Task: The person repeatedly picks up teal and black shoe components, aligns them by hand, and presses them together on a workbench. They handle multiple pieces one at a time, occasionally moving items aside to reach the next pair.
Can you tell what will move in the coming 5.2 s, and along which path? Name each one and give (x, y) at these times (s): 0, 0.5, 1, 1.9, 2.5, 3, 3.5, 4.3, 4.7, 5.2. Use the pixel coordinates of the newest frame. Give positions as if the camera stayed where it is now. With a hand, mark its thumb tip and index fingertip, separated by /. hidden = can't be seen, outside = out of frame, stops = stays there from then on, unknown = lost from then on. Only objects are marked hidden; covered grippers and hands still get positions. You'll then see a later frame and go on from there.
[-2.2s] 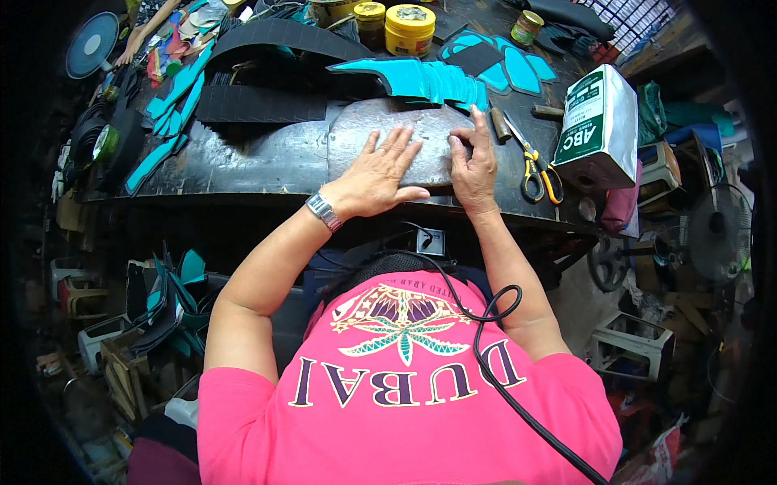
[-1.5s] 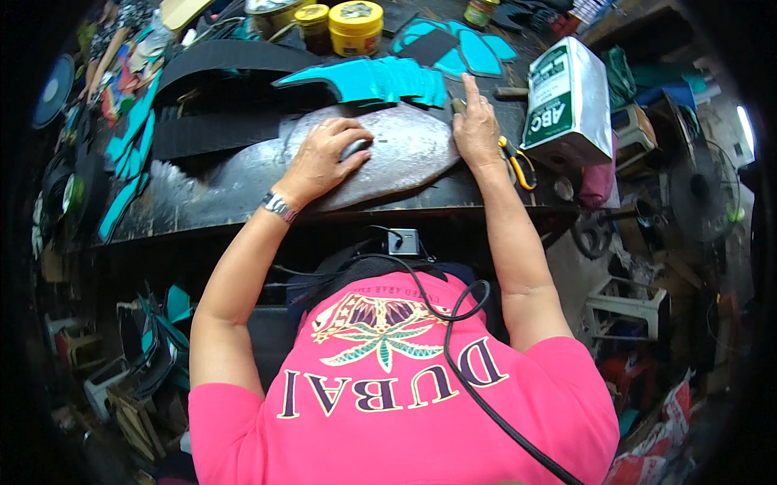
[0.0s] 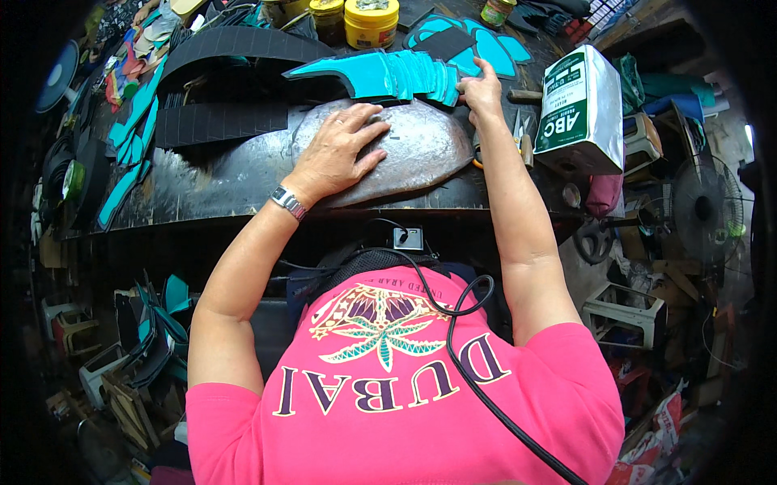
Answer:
teal and black shoe piece: hidden (456, 82) (457, 81) (462, 96) (388, 152) (389, 156) (394, 154) (389, 151) stops
left hand: (381, 153)/(387, 125) (388, 137)/(391, 120) (451, 103)/(453, 84) (368, 57)/(412, 94) (351, 134)/(351, 125) (357, 176)/(365, 123) (364, 176)/(379, 133) (365, 177)/(371, 152) stops
right hand: (457, 86)/(475, 59) (466, 82)/(486, 55) (463, 85)/(486, 55) (508, 110)/(551, 71) (539, 176)/(555, 159) (546, 159)/(546, 161) (553, 177)/(546, 164) (429, 138)/(414, 125) (420, 173)/(413, 149) (420, 165)/(417, 146)

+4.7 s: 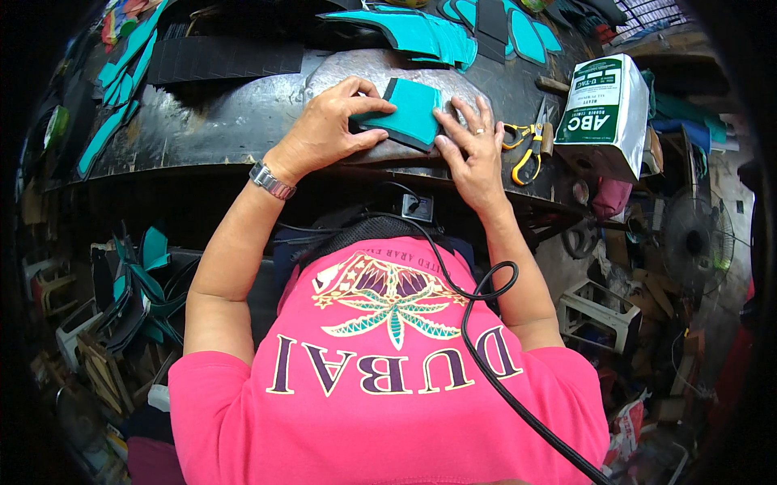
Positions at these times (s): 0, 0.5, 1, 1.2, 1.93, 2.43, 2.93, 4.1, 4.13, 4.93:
teal and black shoe piece: (409, 113) (410, 113) (409, 113) (410, 111) (505, 100) (511, 105) stops
teal and black shoe piece: hidden hidden hidden hidden hidden hidden (401, 37) outside outside (395, 113)
left hand: (380, 135)/(391, 109) (379, 135)/(390, 109) (380, 134)/(391, 110) (381, 134)/(389, 106) (491, 119)/(494, 87) (451, 54)/(450, 36) (389, 58)/(383, 10) outside outside (398, 91)/(403, 72)
right hand: (438, 140)/(435, 115) (443, 132)/(440, 112) (439, 141)/(435, 113) (431, 176)/(426, 147) (544, 157)/(560, 136) (572, 169)/(571, 161) (568, 150)/(563, 153) (387, 141)/(394, 86) (376, 142)/(382, 86) (463, 123)/(457, 102)

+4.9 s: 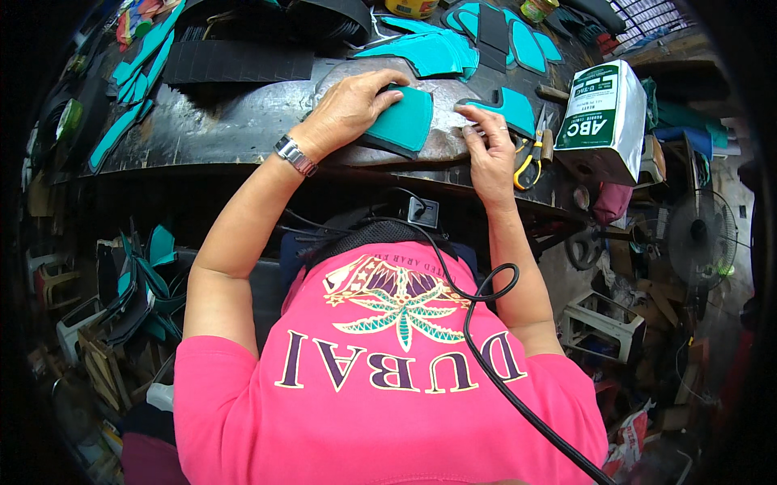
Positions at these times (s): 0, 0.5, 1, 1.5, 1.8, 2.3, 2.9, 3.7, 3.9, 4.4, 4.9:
left hand: (402, 99)/(407, 80) (403, 111)/(397, 87) (401, 110)/(396, 87) (403, 110)/(397, 87) (401, 108)/(397, 83) (401, 110)/(396, 86) (401, 110)/(396, 88) (393, 121)/(395, 86) (391, 122)/(393, 87) (394, 122)/(394, 86) (398, 122)/(397, 86)
right hand: (464, 130)/(459, 110) (437, 122)/(425, 101) (439, 171)/(420, 142) (415, 137)/(426, 104) (411, 174)/(423, 135) (417, 152)/(427, 121) (410, 179)/(421, 140) (561, 159)/(566, 155) (575, 162)/(572, 161) (473, 167)/(469, 146) (409, 185)/(411, 144)

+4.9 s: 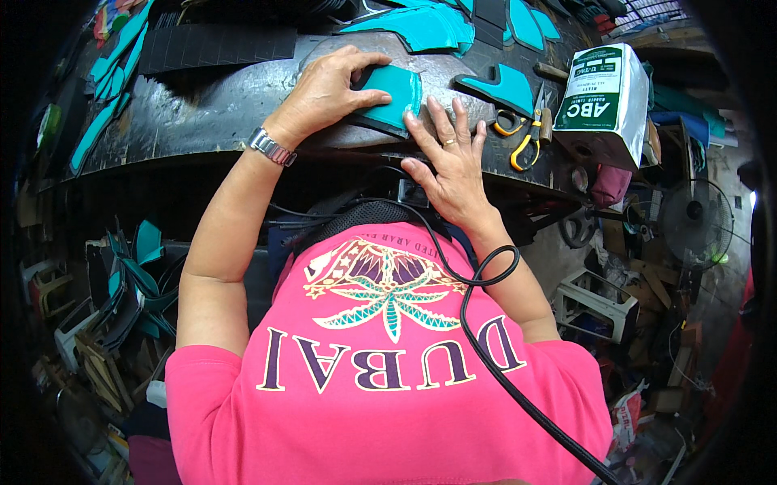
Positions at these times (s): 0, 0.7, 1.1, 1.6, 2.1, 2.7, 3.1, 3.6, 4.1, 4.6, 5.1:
teal and black shoe piece: (390, 101) (396, 87) (497, 82) (506, 86) stops
teal and black shoe piece: hidden hidden hidden (425, 26) (430, 30) (381, 69) (370, 102) stops
left hand: (388, 99)/(387, 61) (396, 73)/(405, 42) (493, 63)/(504, 42) (398, 37)/outside (419, 62)/(419, 13) (372, 32)/(383, 22) (367, 75)/(369, 62) stops
right hand: (400, 166)/(403, 122) (433, 176)/(427, 144) (555, 160)/(559, 146) (559, 138)/(560, 136) (566, 157)/(564, 149) (476, 136)/(474, 112) (413, 101)/(400, 80) (402, 144)/(396, 119) (386, 122)/(393, 85) (389, 146)/(398, 103) (390, 155)/(390, 115)

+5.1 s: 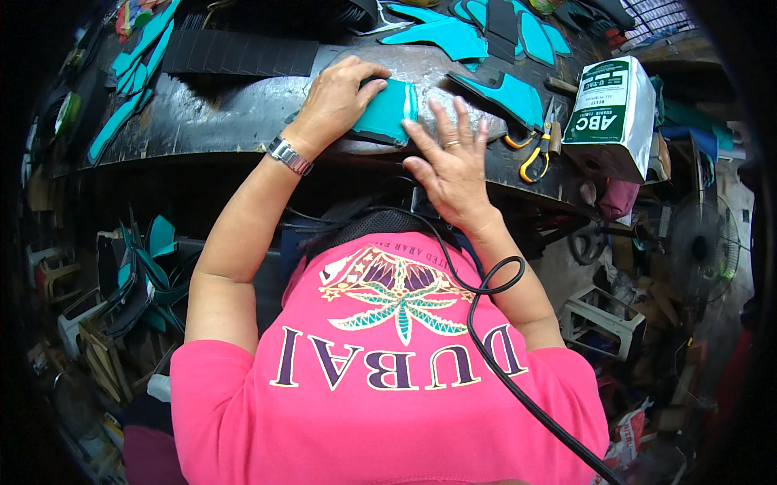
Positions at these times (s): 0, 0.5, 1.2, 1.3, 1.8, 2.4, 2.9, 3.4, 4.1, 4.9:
teal and black shoe piece: (385, 112) (470, 85) (500, 88) stops
teal and black shoe piece: hidden hidden (451, 37) (451, 37) (464, 15) (364, 98) stops
left hand: (382, 82)/(384, 72) (462, 50)/(467, 45) (439, 56)/(420, 19) (441, 56)/(423, 17) (424, 23)/(436, 5) (367, 132)/(358, 103) (370, 130)/(363, 100) (369, 128)/(362, 100) (369, 129)/(362, 99) (358, 126)/(359, 98)
right hand: (404, 164)/(405, 125) (534, 165)/(527, 149) (569, 153)/(566, 152) (573, 153)/(570, 152) (557, 169)/(550, 149) (433, 99)/(425, 82) (412, 91)/(393, 73) (417, 144)/(403, 118) (382, 142)/(397, 96) (371, 102)/(387, 64)

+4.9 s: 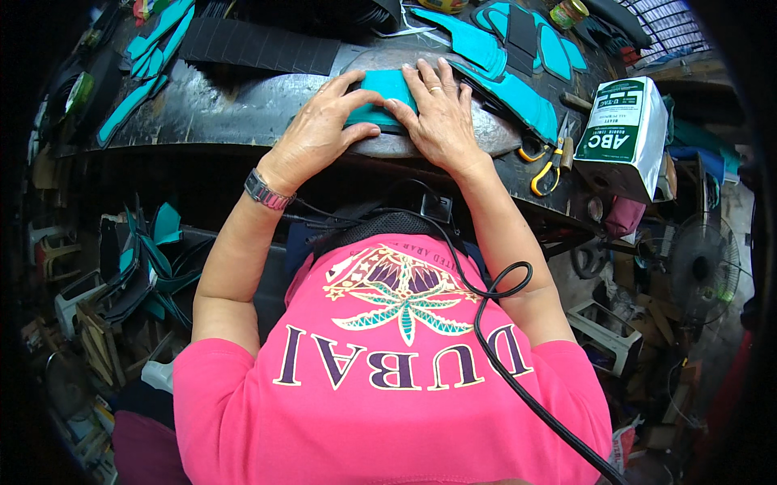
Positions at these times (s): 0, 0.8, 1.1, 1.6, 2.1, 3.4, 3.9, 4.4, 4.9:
teal and black shoe piece: (384, 99) (454, 64) (502, 96) (495, 89) stops
teal and black shoe piece: hidden hidden hidden (472, 44) (467, 44) (388, 103) stops
left hand: (375, 128)/(378, 100) (422, 98)/(426, 55) (479, 112)/(475, 87) (458, 50)/(463, 23) (454, 52)/(454, 18) (376, 132)/(371, 120) stops
right hand: (389, 104)/(407, 68) (474, 178)/(469, 163) (557, 186)/(557, 177) (576, 169)/(578, 167) (586, 188)/(585, 177) (425, 98)/(411, 77) (434, 132)/(412, 105) (412, 139)/(415, 105) (404, 176)/(405, 138)

